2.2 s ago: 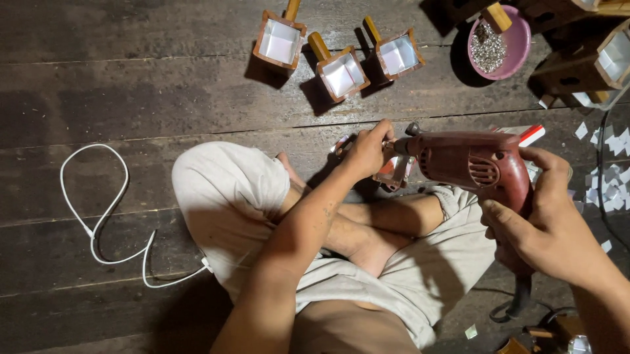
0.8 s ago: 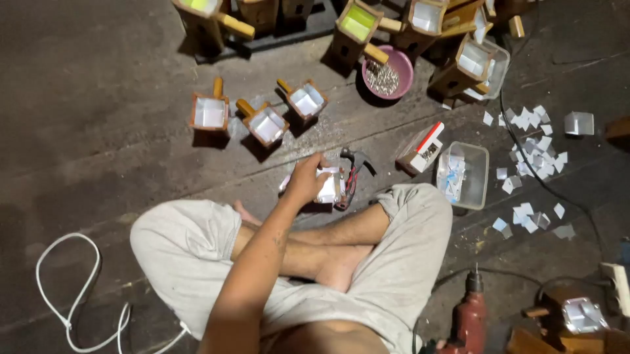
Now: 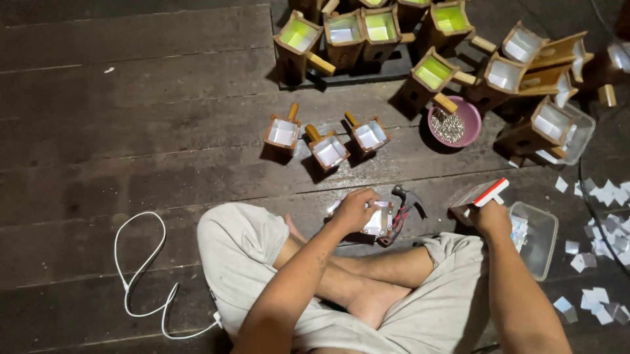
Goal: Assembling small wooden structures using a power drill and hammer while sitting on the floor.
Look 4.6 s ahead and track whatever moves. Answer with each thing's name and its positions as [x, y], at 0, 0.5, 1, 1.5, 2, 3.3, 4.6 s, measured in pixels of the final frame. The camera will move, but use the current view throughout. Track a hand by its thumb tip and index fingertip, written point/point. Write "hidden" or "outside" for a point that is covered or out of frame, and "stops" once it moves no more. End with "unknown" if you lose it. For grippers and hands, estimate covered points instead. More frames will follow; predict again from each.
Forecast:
red and black claw hammer: [402, 209] [402, 209] [402, 209] [402, 209] [402, 209] [400, 203] [385, 213]
right hand: [471, 212]/[480, 207] [487, 208]/[496, 208] [486, 208]/[493, 207] [491, 211]/[490, 208] [409, 223]/[410, 217] [392, 220]/[406, 220] [388, 244]/[397, 221]

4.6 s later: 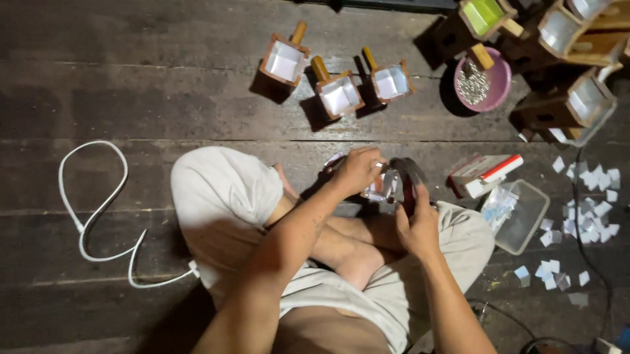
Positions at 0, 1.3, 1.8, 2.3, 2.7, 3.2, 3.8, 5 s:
red and black claw hammer: [408, 183] [404, 185] [413, 183] [464, 186] [445, 181] [427, 177] stops
left hand: [378, 171]/[377, 172] [378, 166]/[378, 169] [381, 169]/[377, 174] [385, 173]/[379, 169] [390, 180]/[387, 172] [391, 179]/[392, 164] [378, 170]/[380, 158] [379, 167]/[372, 164]
right hand: [399, 213]/[415, 191] [403, 219]/[413, 188] [405, 220]/[414, 189] [430, 203]/[452, 177] [425, 187]/[431, 173] [490, 183]/[489, 183] [479, 184]/[488, 175] [481, 182]/[494, 174]

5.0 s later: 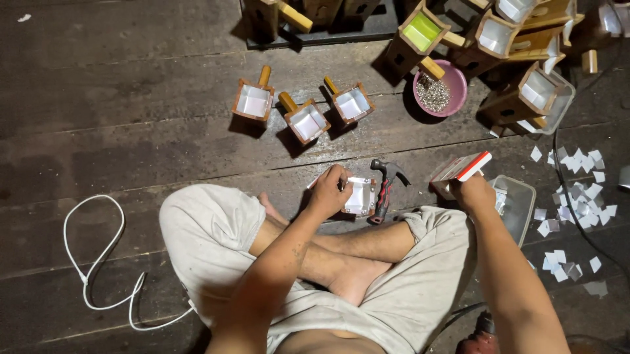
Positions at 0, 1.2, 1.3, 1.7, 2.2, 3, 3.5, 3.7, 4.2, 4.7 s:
red and black claw hammer: [385, 187] [385, 187] [385, 187] [385, 187] [385, 187] [385, 187] [385, 187] [385, 187] [377, 178] [354, 191]
right hand: [453, 184]/[465, 175] [469, 191]/[471, 188] [472, 190]/[471, 188] [479, 188]/[478, 191] [405, 190]/[406, 181] [351, 176]/[351, 178] [349, 177]/[352, 178] [349, 175]/[366, 166] [377, 187]/[386, 188] [364, 218]/[376, 196]

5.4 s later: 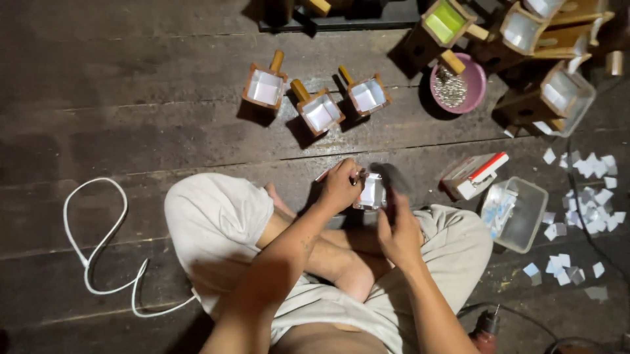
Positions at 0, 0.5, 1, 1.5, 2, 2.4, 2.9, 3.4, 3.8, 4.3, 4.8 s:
red and black claw hammer: [390, 185] [389, 186] [398, 182] [413, 174] stops
small white metal strip: hidden hidden hidden hidden hidden hidden hidden hidden [531, 212] [546, 209] [365, 175]
left hand: [360, 177]/[351, 175] [360, 176]/[350, 173] [360, 175]/[352, 170] [363, 177]/[370, 160] [374, 176]/[373, 163] [372, 186]/[372, 166] [351, 182]/[356, 166] [347, 180]/[353, 169] [347, 184]/[355, 172] [350, 181]/[356, 171] [342, 183]/[356, 169]
right hand: [378, 212]/[391, 191] [378, 214]/[388, 188] [380, 207]/[395, 183] [395, 180]/[407, 173] [513, 210]/[521, 202] [511, 212]/[520, 203] [501, 224]/[503, 216] [522, 223]/[526, 216] [532, 219]/[531, 224] [538, 209]/[539, 213] [379, 183]/[375, 180]

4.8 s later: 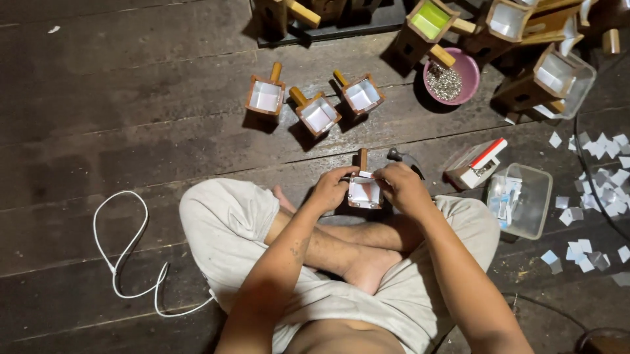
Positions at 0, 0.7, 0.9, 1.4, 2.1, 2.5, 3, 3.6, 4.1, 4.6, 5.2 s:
red power drill: outside outside outside outside outside outside outside outside outside outside [541, 216]
small wooden box with peg and metal trim: [364, 192] [362, 195] [362, 194] [363, 195] [364, 196] [365, 196] [365, 197] [362, 201] [361, 206] [358, 207] [370, 205]
small white metal strip: [366, 174] [360, 179] [365, 177] [365, 177] [366, 179] [366, 178] [365, 181] [367, 187] [366, 191] [365, 192] [373, 191]
left hand: [346, 185]/[359, 171] [359, 182]/[366, 166] [358, 182]/[365, 167] [360, 182]/[365, 168] [361, 181]/[366, 167] [363, 182]/[365, 172] [368, 185]/[372, 171] [364, 192]/[370, 180] [358, 192]/[362, 189] [356, 193]/[360, 191] [369, 197]/[374, 184]
right hand: [380, 182]/[376, 178] [375, 183]/[368, 178] [375, 183]/[375, 177] [373, 182]/[373, 178] [375, 182]/[375, 178] [377, 180]/[377, 179] [378, 181]/[379, 180] [504, 315]/[520, 316] outside outside [547, 327]/[603, 279]

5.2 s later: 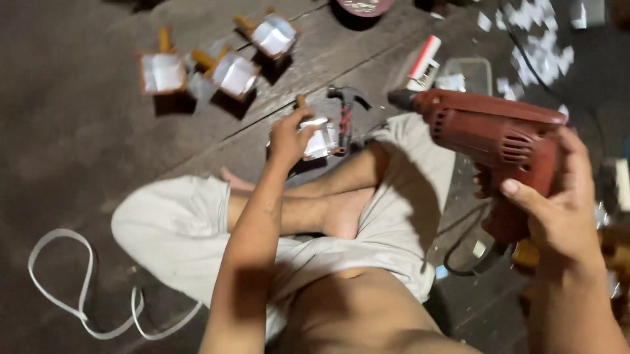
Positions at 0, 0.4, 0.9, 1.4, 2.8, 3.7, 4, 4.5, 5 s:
red power drill: [497, 143] [395, 116] [388, 111] [378, 113] [353, 106] [368, 110] [363, 113] stops
left hand: [313, 131]/[312, 114] [314, 133]/[314, 113] [316, 129]/[310, 117] [317, 129]/[309, 123] [318, 126]/[308, 123] stops
right hand: [508, 192]/[550, 128] [422, 154]/[422, 88] [420, 142]/[417, 79] [411, 144]/[405, 80] [397, 133]/[381, 69] [411, 139]/[401, 75] [403, 141]/[394, 81] stops

